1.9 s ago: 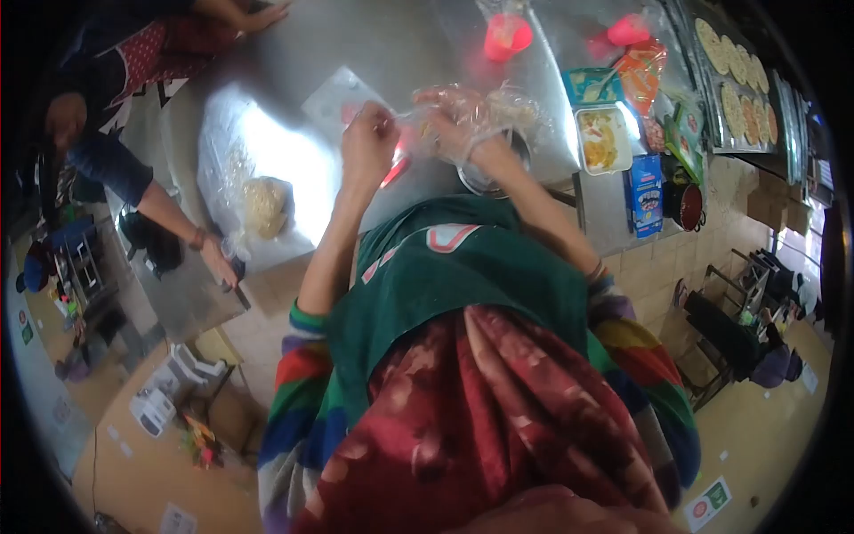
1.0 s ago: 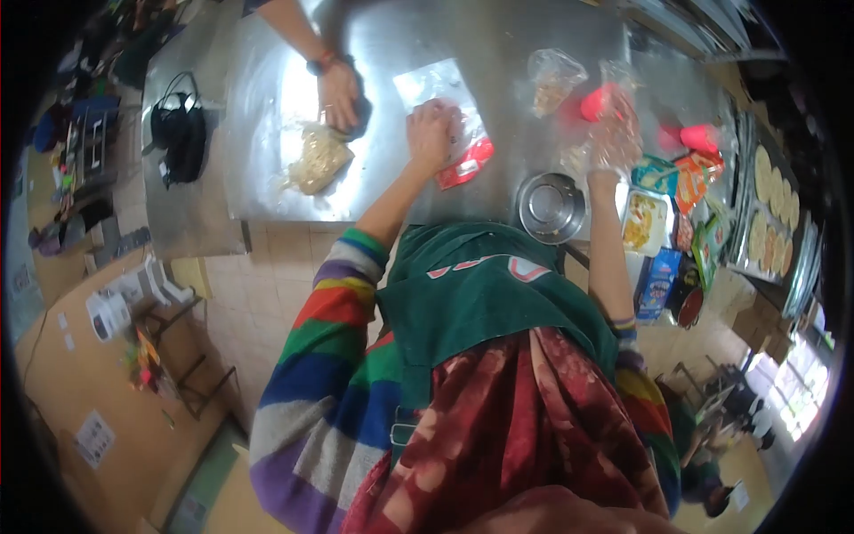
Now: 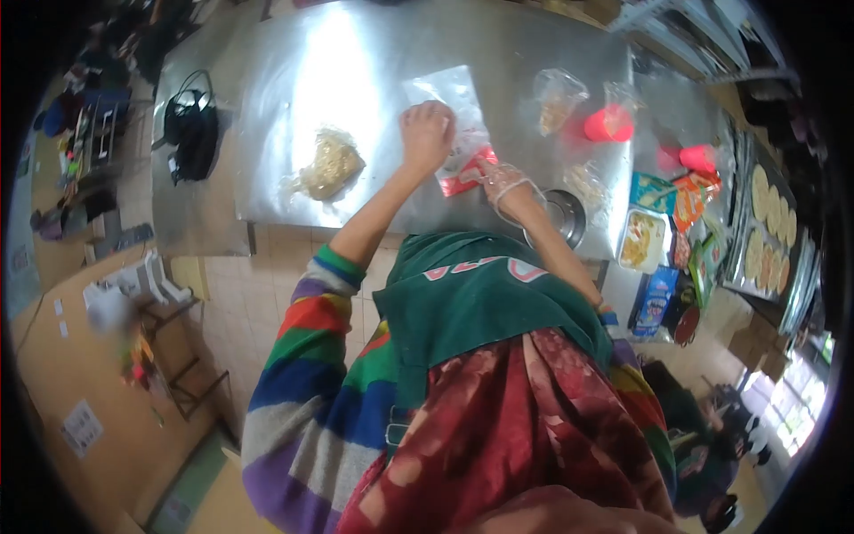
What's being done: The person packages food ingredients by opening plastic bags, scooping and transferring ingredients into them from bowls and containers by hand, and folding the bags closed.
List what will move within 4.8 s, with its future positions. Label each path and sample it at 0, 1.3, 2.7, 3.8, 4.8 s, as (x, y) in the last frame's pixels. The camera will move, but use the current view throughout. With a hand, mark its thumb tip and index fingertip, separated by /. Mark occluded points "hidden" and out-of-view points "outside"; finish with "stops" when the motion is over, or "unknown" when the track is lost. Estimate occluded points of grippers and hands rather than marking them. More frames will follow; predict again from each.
red and white pack of plastic bags: (451, 131) (442, 137) (568, 79) stops
round steel bowl: (560, 218) (560, 218) (556, 223) (543, 180) (557, 144)
clear plastic bag for pepper slices: hidden (453, 129) (670, 237) (680, 221) (648, 230)
clear bag of white shreds: (586, 184) (586, 184) (586, 184) (545, 181) (555, 146)
left hand: (450, 121)/(448, 116) (434, 143)/(425, 126) (564, 233)/(571, 222) (546, 194)/(549, 175) (646, 238)/(643, 235)
right hand: (484, 178)/(478, 167) (456, 100)/(460, 100) (681, 257)/(677, 254) (697, 254)/(695, 242) (679, 250)/(677, 240)

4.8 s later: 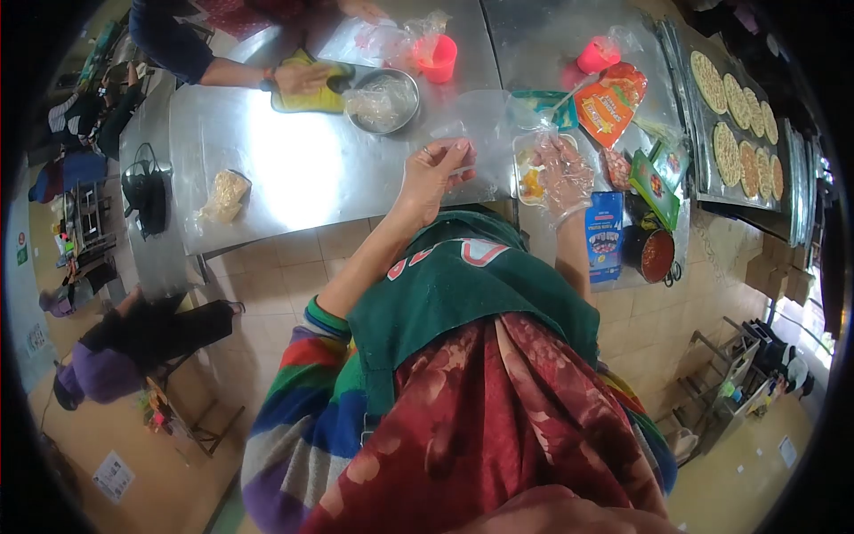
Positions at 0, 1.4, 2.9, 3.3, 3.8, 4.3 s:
white square food tray: (544, 168) (544, 168) (544, 169) (523, 166) (471, 162) (467, 166)
clear plastic bag for pepper slices: (474, 136) (491, 157) hidden hidden (428, 195) (424, 193)
yellow pepper slices: (534, 180) (534, 180) (544, 173) (522, 170) (474, 168) (462, 176)
left hand: (463, 143)/(467, 145) (467, 144)/(460, 157) (385, 138)/(392, 129) (333, 154)/(345, 152) (429, 159)/(423, 151) (427, 158)/(429, 150)
right hand: (541, 144)/(539, 135) (528, 148)/(522, 164) (575, 190)/(574, 188) (565, 184)/(567, 180) (512, 168)/(511, 151) (485, 161)/(485, 138)

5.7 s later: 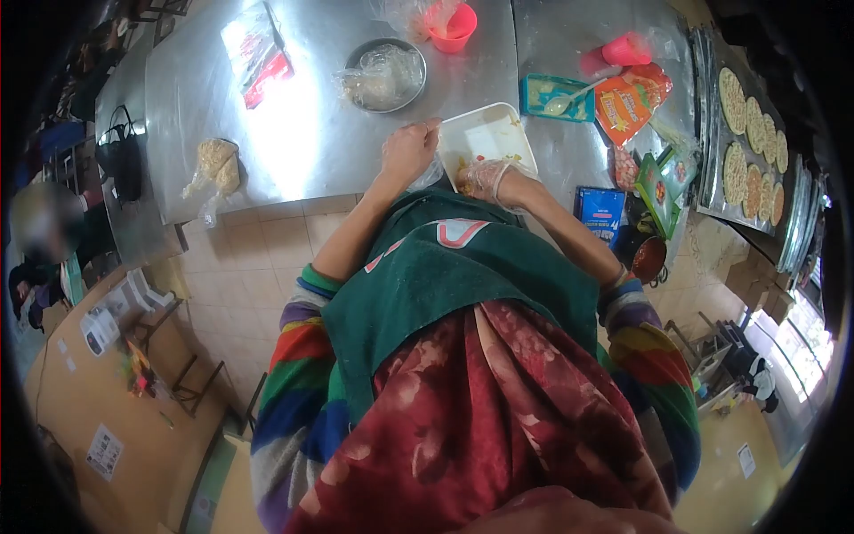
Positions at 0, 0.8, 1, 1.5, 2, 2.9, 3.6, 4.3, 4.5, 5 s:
clear plastic bag for pepper slices: (427, 171) (429, 148) (461, 139) (472, 152) (476, 140) (481, 121) (427, 169) (414, 168) (418, 168) (421, 172)
yellow pepper slices: (468, 175) (492, 160) (498, 154) (497, 165) (487, 154) (490, 175) (476, 170) (495, 179) (494, 180) (477, 188)
left hand: (434, 133)/(437, 122) (425, 113)/(418, 112) (453, 113)/(443, 112) (479, 143)/(476, 136) (472, 141)/(465, 139) (462, 119)/(458, 117) (453, 147)/(442, 141) (454, 139)/(445, 135) (456, 141)/(446, 137) (455, 147)/(444, 143)
right hand: (468, 196)/(462, 185) (500, 137)/(491, 131) (500, 136)/(485, 127) (499, 138)/(481, 132) (496, 147)/(492, 124) (521, 111)/(505, 92) (495, 152)/(484, 146) (507, 175)/(512, 171) (509, 169)/(507, 160) (486, 197)/(476, 188)

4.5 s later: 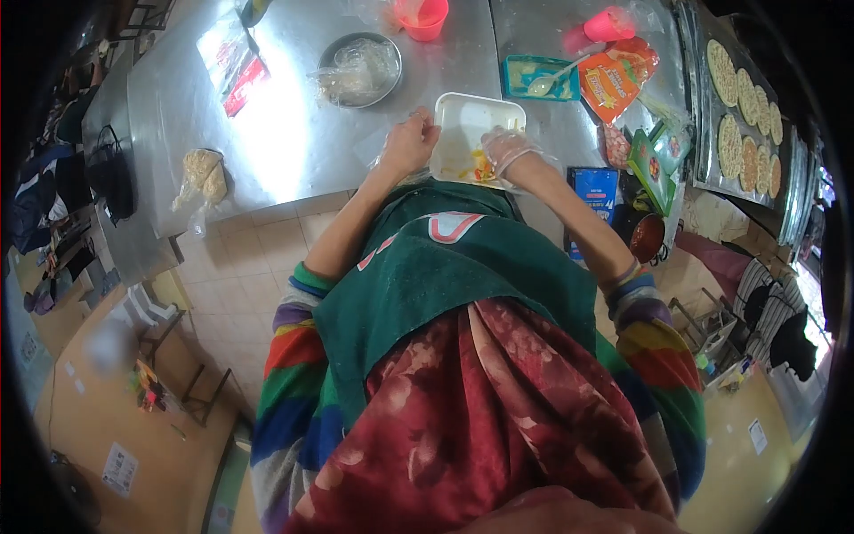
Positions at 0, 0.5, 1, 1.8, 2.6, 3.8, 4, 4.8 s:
clear plastic bag for pepper slices: (400, 160) (404, 164) (412, 158) (415, 140) (413, 127) (418, 167) stops
yellow pepper slices: (480, 167) (463, 175) (459, 165) (444, 141) (417, 133) (448, 165) hidden hidden
left hand: (438, 130)/(427, 127) (437, 135)/(426, 133) (423, 147)/(408, 136) (425, 140)/(412, 133) (415, 139)/(410, 144) (440, 135)/(427, 130) stops
right hand: (494, 154)/(492, 145) (472, 185)/(462, 175) (466, 157)/(446, 153) (447, 117)/(437, 123) (426, 127)/(421, 112) (452, 156)/(450, 150) (449, 172)/(449, 166) (478, 184)/(483, 187)

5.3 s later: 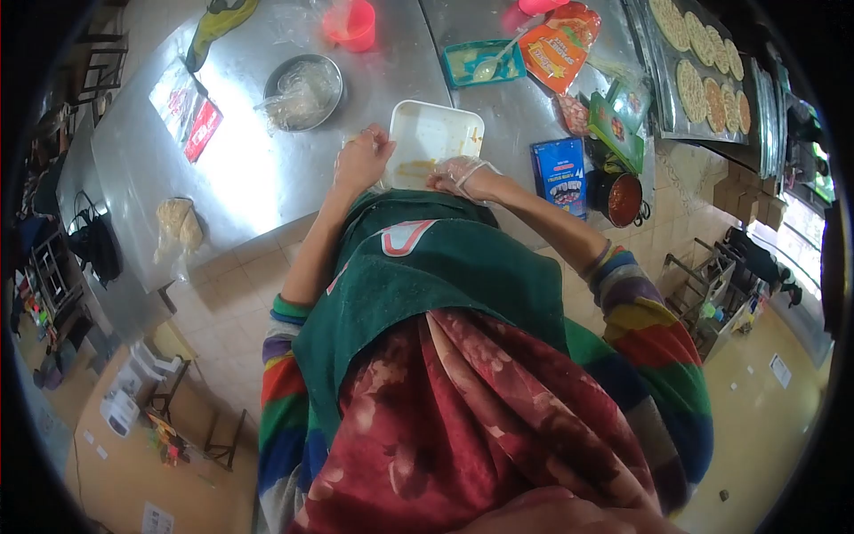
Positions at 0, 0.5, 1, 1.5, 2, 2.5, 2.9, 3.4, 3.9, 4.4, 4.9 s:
clear plastic bag for pepper slices: (374, 176) (367, 159) (364, 150) (355, 146) (348, 149) (267, 183) (271, 176) stops
yellow pepper slices: hidden (369, 145) (380, 147) (357, 140) (351, 150) (270, 183) stops
left hand: (392, 144)/(381, 141) (359, 149)/(351, 147) (341, 142)/(346, 137) (335, 146)/(331, 120) (312, 151)/(312, 129) (234, 191)/(232, 172) (253, 165)/(227, 149) (422, 134)/(416, 124) (397, 126)/(394, 125) (406, 130)/(402, 126) (329, 168)/(330, 165)
right hand: (440, 187)/(435, 186) (412, 168)/(400, 169) (392, 131)/(377, 133) (349, 142)/(337, 133) (338, 140)/(323, 134) (423, 106)/(404, 101) (430, 98)/(426, 90) (429, 117)/(427, 101) (484, 156)/(468, 135) (436, 146)/(432, 129) (299, 80)/(296, 74)

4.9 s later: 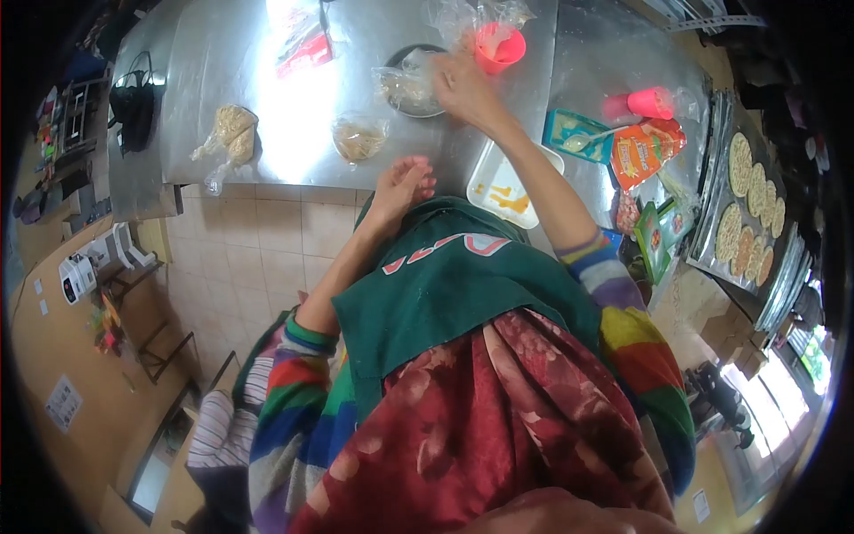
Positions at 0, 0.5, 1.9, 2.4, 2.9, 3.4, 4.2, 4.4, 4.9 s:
round steel bowl: (419, 80) (419, 82) (543, 188) (497, 137) (493, 114) stops
white square food tray: (514, 182) (514, 182) (526, 182) (492, 135) (490, 114) stops
clear plastic bag for pepper slices: (359, 139) (364, 130) (353, 142) (358, 146) (343, 139) (314, 107) (306, 91) (314, 85) (332, 111)
clear bag of white shreds: (411, 84) (417, 86) (540, 189) (491, 137) (490, 119) stops
left hand: (424, 164)/(422, 161) (352, 122)/(332, 118) (315, 123)/(314, 119) (320, 119)/(319, 115) (310, 146)/(313, 134) (317, 135)/(321, 101) (293, 112)/(291, 93) (291, 111)/(289, 91) (304, 123)/(303, 101)
right hand: (436, 71)/(435, 64) (452, 84)/(455, 50) (579, 216)/(577, 207) (523, 190)/(527, 170) (342, 146)/(348, 131) (285, 113)/(285, 112) (264, 81)/(273, 71) (295, 33)/(303, 32) (333, 108)/(321, 94)

